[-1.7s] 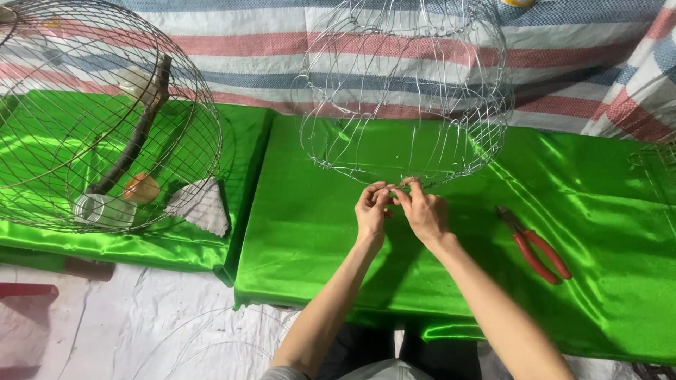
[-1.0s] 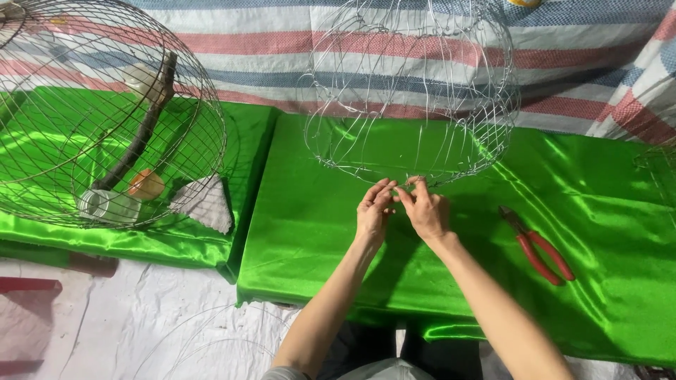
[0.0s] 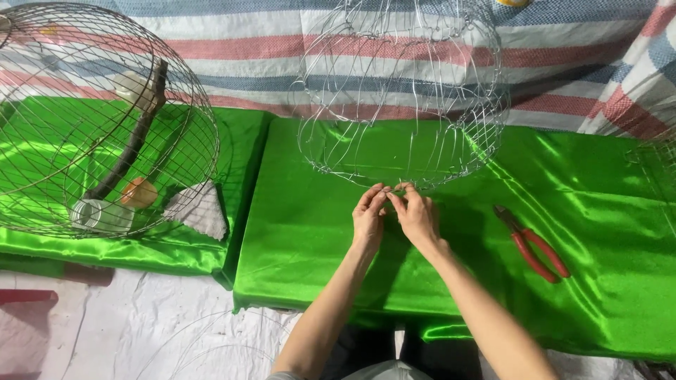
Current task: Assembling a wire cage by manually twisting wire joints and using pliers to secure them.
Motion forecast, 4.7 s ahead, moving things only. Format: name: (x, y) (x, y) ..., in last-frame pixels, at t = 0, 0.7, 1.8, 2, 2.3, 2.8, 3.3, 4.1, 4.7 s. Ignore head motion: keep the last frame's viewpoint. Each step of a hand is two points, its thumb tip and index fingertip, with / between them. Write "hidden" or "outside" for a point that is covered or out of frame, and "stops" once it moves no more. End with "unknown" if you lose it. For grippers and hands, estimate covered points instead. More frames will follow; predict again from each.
left hand: (385, 193)/(381, 184) (388, 192)/(381, 185) (389, 189)/(393, 193) (389, 189)/(393, 192) (392, 189)/(395, 193) (393, 192)/(391, 196) stops

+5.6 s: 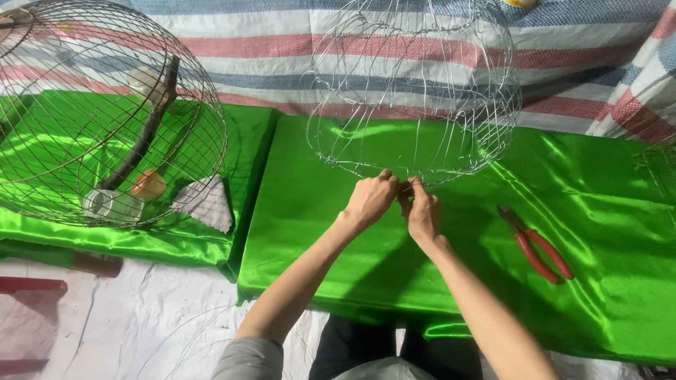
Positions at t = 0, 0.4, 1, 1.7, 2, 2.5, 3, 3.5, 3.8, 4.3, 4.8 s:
silver wire cage frame: (413, 91) (414, 91) (414, 96) (411, 104) stops
left hand: (396, 190)/(394, 188) (391, 186)/(393, 189) (389, 205)/(396, 202) (386, 212)/(392, 208) stops
right hand: (398, 190)/(400, 190) (402, 193)/(404, 185) (453, 234)/(446, 219) (439, 214)/(451, 201) (404, 204)/(437, 187) (410, 199)/(422, 185) (408, 203)/(431, 190) (415, 203)/(423, 185) stops

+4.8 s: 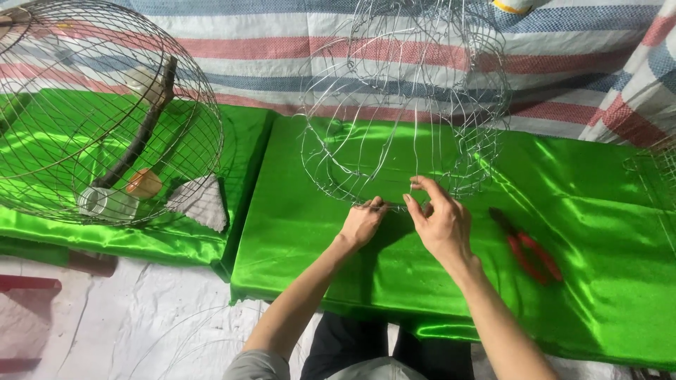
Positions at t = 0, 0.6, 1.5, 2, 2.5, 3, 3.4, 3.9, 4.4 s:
right hand: (409, 200)/(415, 182) (427, 189)/(423, 164) (417, 195)/(415, 180) (444, 201)/(441, 186) (462, 232)/(462, 221) (462, 233)/(455, 226) (461, 233)/(456, 227) (408, 222)/(409, 210) (406, 201)/(407, 197)

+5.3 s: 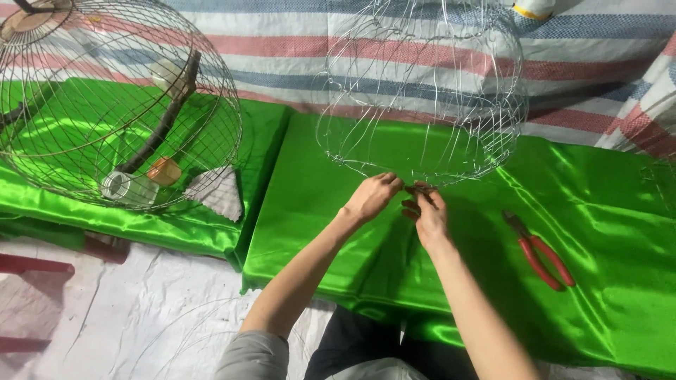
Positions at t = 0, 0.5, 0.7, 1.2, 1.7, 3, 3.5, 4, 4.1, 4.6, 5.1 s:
right hand: (417, 190)/(418, 183) (404, 185)/(402, 176) (396, 187)/(396, 187) (397, 191)/(396, 192) (395, 188)/(394, 188) (403, 197)/(401, 196) (405, 194)/(404, 192) (402, 194)/(402, 192) (401, 194)/(401, 191) stops

